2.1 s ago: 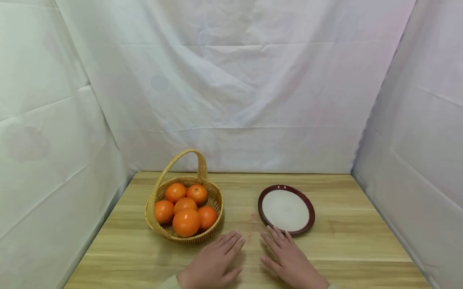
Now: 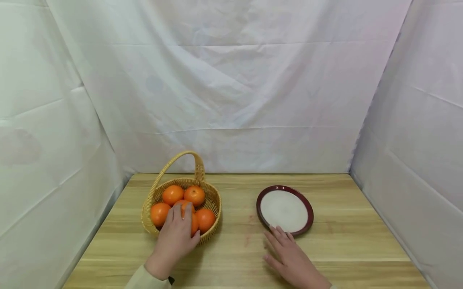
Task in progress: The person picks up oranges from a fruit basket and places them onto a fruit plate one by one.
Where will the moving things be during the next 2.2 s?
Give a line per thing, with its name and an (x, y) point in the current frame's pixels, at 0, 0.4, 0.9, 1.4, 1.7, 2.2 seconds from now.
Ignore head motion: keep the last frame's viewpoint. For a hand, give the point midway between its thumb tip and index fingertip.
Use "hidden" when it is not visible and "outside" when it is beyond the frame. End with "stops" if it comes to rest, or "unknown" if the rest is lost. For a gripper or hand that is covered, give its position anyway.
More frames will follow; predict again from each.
orange: (185, 223) (185, 224) (186, 223) (189, 220) (192, 218) (205, 212)
left hand: (193, 219) (192, 221) (192, 221) (193, 218) (196, 216) (208, 210)
right hand: (265, 245) (283, 229) (300, 229) (308, 229) stops

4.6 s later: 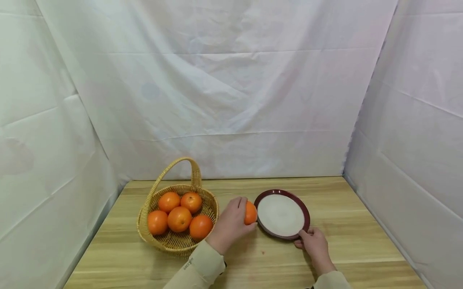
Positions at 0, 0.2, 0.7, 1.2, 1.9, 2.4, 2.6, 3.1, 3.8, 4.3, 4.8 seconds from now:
orange: (246, 213) (249, 214) (259, 217) (265, 216) (270, 216) (266, 208) (265, 202) (266, 198) (264, 205) stops
left hand: (251, 212) (254, 213) (264, 216) (271, 215) (276, 215) (278, 215) (275, 216) (267, 215) (253, 216) (236, 215) (222, 213)

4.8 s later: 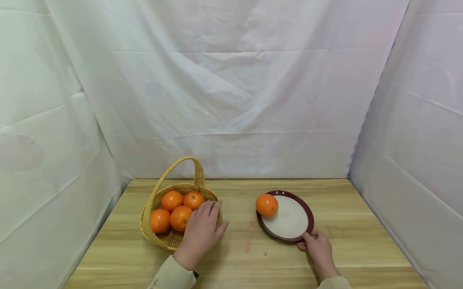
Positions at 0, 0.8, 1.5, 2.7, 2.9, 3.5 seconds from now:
orange: (203, 227) (204, 227) (204, 227) (205, 224) (206, 222) (210, 213)
left hand: (224, 213) (211, 222) (205, 227) (206, 222) (207, 220) (213, 216)

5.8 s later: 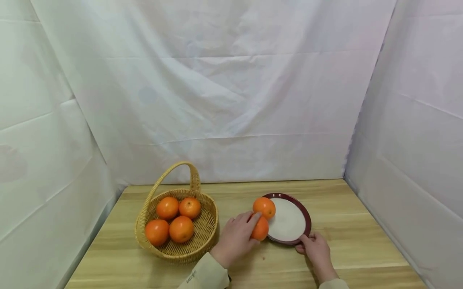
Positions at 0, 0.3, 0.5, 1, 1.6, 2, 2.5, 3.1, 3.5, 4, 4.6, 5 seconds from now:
orange: (264, 209) (264, 209) (264, 207) (266, 204) (266, 200) (268, 199) stops
orange: (258, 228) (257, 228) (259, 227) (261, 222) (264, 218) stops
left hand: (261, 228) (261, 229) (262, 228) (264, 223) (267, 219) (268, 217) (268, 217) (268, 216) (265, 215) (263, 213) (255, 213) (246, 213)

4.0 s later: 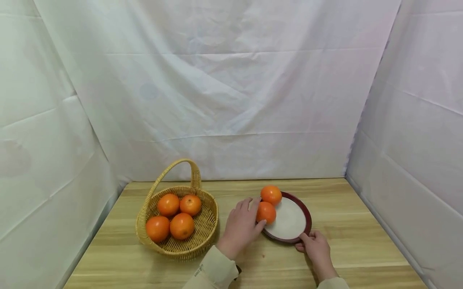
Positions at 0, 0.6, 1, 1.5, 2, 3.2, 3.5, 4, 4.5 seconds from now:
left hand: (263, 211) (255, 211) (246, 211) (233, 211) (221, 210) (194, 216) (193, 218) (191, 226) (191, 228)

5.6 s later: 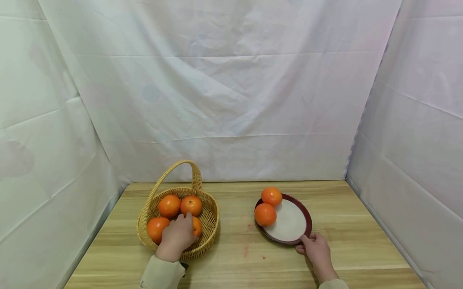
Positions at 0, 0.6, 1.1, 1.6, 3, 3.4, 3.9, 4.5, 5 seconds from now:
orange: (271, 197) (271, 197) (271, 197) (271, 197) (271, 197) (271, 197) (275, 196) (277, 195) (283, 196)
orange: (265, 214) (265, 214) (265, 214) (265, 214) (265, 214) (265, 214) (266, 212) (264, 208) (266, 204)
orange: (190, 227) (196, 221) (203, 215) (212, 213) (252, 231) (261, 232) (264, 231) (264, 225) (266, 220)
left hand: (192, 229) (199, 223) (205, 216) (213, 213) (255, 233) (265, 233) (267, 232) (268, 227) (268, 220)

